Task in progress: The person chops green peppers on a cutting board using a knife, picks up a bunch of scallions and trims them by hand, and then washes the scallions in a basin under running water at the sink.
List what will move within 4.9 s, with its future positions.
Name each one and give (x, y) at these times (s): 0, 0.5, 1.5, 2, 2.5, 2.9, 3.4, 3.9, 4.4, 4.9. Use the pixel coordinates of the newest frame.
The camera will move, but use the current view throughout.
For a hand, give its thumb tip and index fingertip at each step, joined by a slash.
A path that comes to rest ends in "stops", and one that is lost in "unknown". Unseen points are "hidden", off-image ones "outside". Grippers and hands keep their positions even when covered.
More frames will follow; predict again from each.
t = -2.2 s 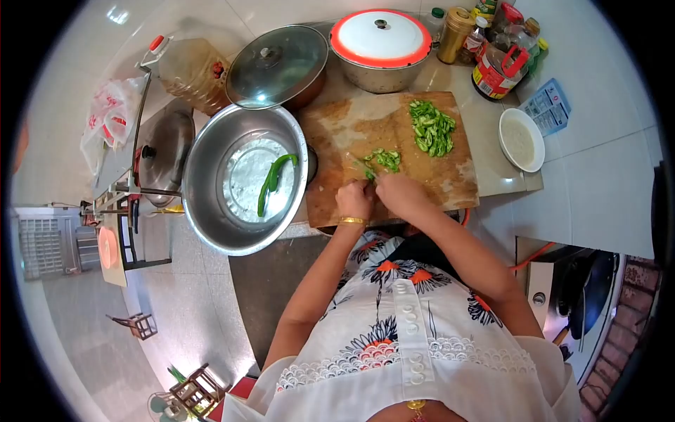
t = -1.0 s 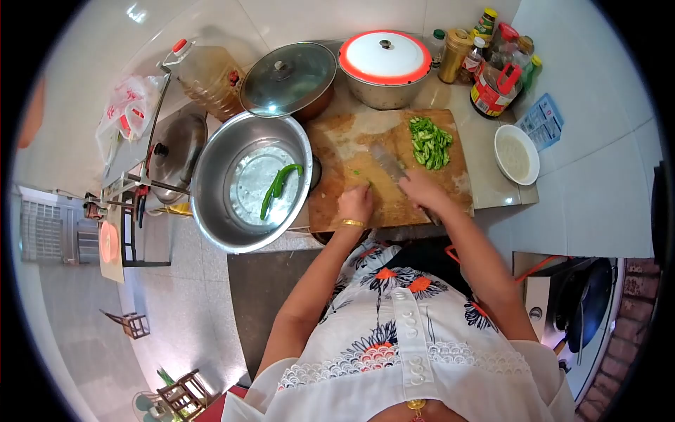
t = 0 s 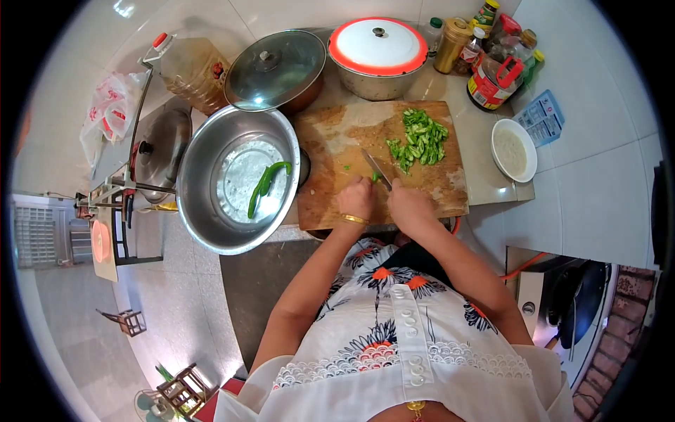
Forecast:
kitchen cleaver: (378, 170) (370, 157) (377, 165) (371, 172) (374, 178) (385, 168) (397, 147) (387, 159) stops
long straight green pepper: (255, 195) (255, 195) (255, 195) (255, 195) (255, 195) (255, 195) (255, 195) (242, 173) (232, 169) (223, 171)
left hand: (373, 185)/(369, 186) (374, 185)/(370, 185) (369, 186)/(365, 183) (367, 187)/(363, 185) (368, 187)/(364, 185) (358, 185)/(355, 176) (251, 195)/(251, 184) (241, 183)/(236, 180) (234, 171)/(239, 162) (226, 179)/(224, 171)
right hand: (395, 195)/(400, 194) (386, 179)/(389, 176) (396, 185)/(397, 185) (390, 193)/(392, 192) (395, 200)/(397, 198) (402, 187)/(405, 187) (409, 165)/(412, 169) (401, 176)/(407, 175) stops

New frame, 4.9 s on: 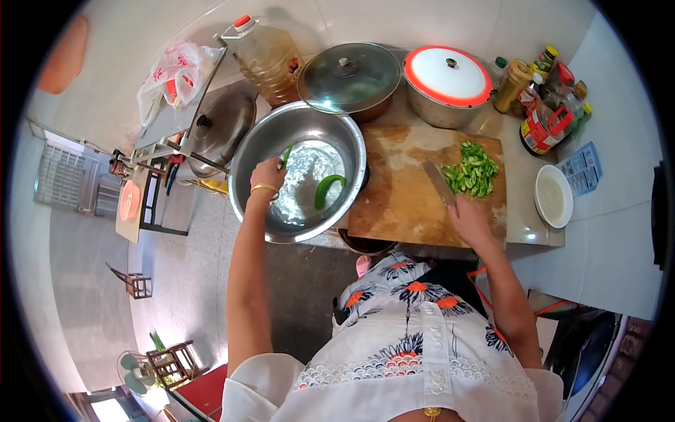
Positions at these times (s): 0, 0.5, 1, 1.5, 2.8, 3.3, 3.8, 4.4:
kitchen cleaver: (441, 186) (451, 185) (437, 201) (441, 205) (439, 204) (430, 201) (433, 206) (448, 191)
long straight green pepper: (284, 161) (423, 192) (419, 196) (421, 196) (421, 195) (413, 195) (413, 194) (421, 188)
left hand: (285, 170)/(283, 162) (408, 199)/(417, 187) (414, 207)/(425, 199) (413, 212)/(421, 206) (413, 211)/(424, 201) (412, 215)/(418, 205) (411, 213)/(420, 202) (423, 205)/(433, 195)
right hand: (453, 207)/(458, 205) (460, 210)/(462, 203) (460, 225)/(459, 215) (461, 232)/(461, 222) (453, 222)/(453, 214) (450, 224)/(450, 221) (451, 230)/(450, 222) (460, 213)/(461, 212)

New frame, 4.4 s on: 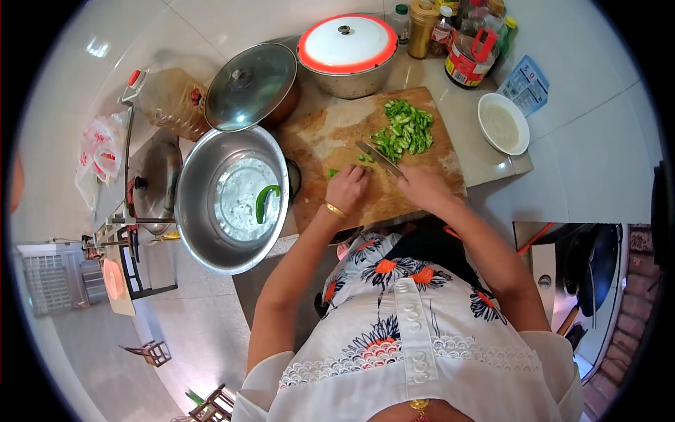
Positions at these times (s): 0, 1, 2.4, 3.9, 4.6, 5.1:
kitchen cleaver: (381, 160) (365, 178) (353, 164) (341, 161) (344, 163) (355, 175)
left hand: (361, 184)/(369, 170) (358, 187)/(354, 177) (353, 189)/(351, 179) (354, 191)/(352, 180) stops
right hand: (401, 179)/(403, 177) (392, 197)/(393, 189) (373, 188)/(377, 184) (359, 183)/(364, 182) (361, 185)/(366, 182) (371, 197)/(376, 195)

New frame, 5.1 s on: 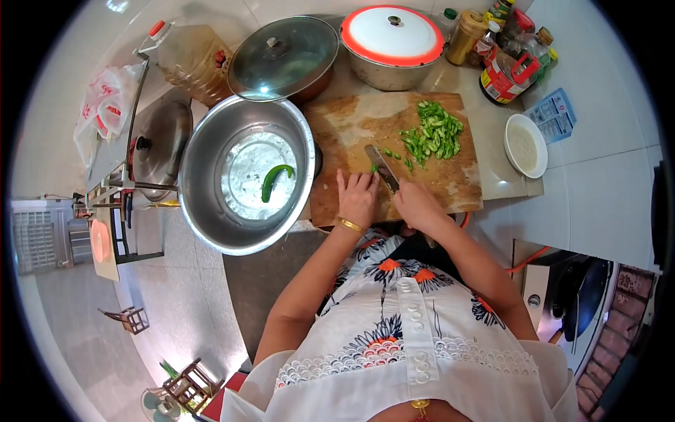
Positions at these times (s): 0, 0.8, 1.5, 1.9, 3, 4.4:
kitchen cleaver: (383, 170) (386, 168) (381, 174) (377, 158) (380, 176) (403, 158)
left hand: (375, 190)/(376, 175) (376, 202)/(378, 184) (376, 201)/(377, 185) (377, 198)/(377, 185) (376, 199)/(378, 190) (380, 185)/(382, 178)
right hand: (396, 194)/(400, 193) (402, 194)/(408, 192) (397, 201)/(403, 197) (393, 183)/(398, 181) (397, 200)/(402, 199) (415, 180)/(417, 181)

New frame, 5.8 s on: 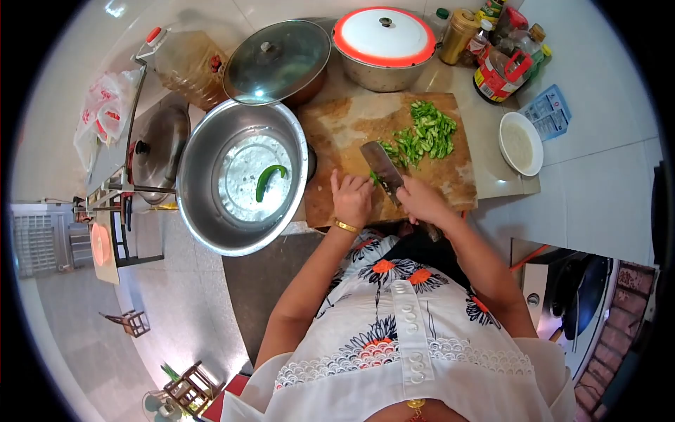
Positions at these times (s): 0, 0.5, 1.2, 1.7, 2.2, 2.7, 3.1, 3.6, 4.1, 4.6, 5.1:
kitchen cleaver: (384, 169) (378, 159) (365, 174) (358, 175) (367, 165) (366, 176) (360, 173) (368, 167) (362, 178) (354, 184) (350, 186)
long straight green pepper: (374, 179) (365, 180) (355, 175) (353, 176) (360, 180) (357, 179) (358, 182) (357, 179) (353, 181) (350, 188) (349, 188)
left hand: (371, 186)/(372, 183) (365, 188)/(360, 184) (355, 179)/(349, 180) (351, 178)/(343, 179) (355, 177)/(345, 182) (359, 182)/(349, 185) (358, 184)/(350, 183) (354, 183)/(346, 184) (353, 182)/(345, 188) (350, 189)/(347, 195) (345, 191)/(345, 194)
right hand: (400, 190)/(402, 195) (390, 179)/(391, 184) (381, 196)/(386, 200) (374, 201)/(378, 200) (384, 191)/(388, 191) (383, 200)/(389, 202) (379, 196)/(386, 200) (385, 190)/(390, 192) (383, 197)/(388, 199) (376, 206)/(380, 203) (372, 206)/(376, 202)

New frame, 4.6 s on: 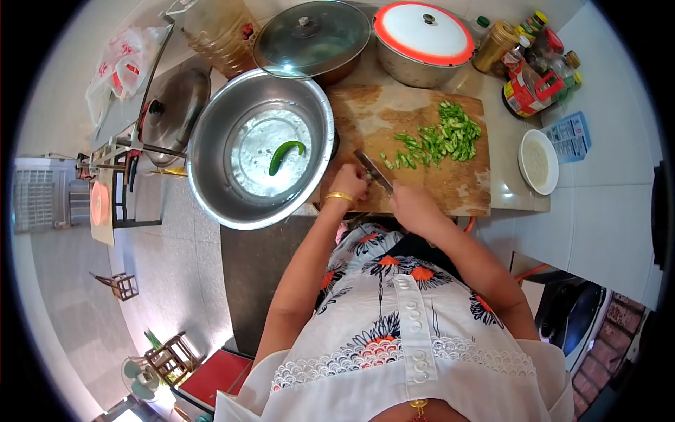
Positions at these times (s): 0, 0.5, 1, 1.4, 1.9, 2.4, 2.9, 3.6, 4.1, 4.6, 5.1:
kitchen cleaver: (376, 173) (370, 174) (379, 182) (430, 144) (406, 165) (406, 166) (403, 165) (399, 170) (405, 167) (426, 160) (414, 166)
curved green pepper: (282, 152) (282, 152) (282, 152) (282, 152) (299, 158) (272, 180) (259, 159) (263, 147) (314, 134) (407, 165) (408, 163)
left hand: (369, 177)/(364, 183) (363, 179)/(362, 182) (359, 195)/(353, 195) (261, 152)/(262, 146) (304, 142)/(298, 141) (267, 153)/(262, 151) (259, 160)/(245, 148) (263, 153)/(266, 150) (320, 148)/(308, 134) (409, 186)/(406, 158) (401, 186)/(407, 168)
right hand: (395, 198)/(398, 195) (390, 198)/(394, 195) (398, 202)/(402, 206) (440, 168)/(441, 171) (420, 188)/(429, 183) (417, 191)/(425, 182) (416, 193)/(423, 181) (415, 197)/(423, 185) (417, 191)/(422, 181) (433, 184)/(436, 183) (430, 198)/(435, 186)

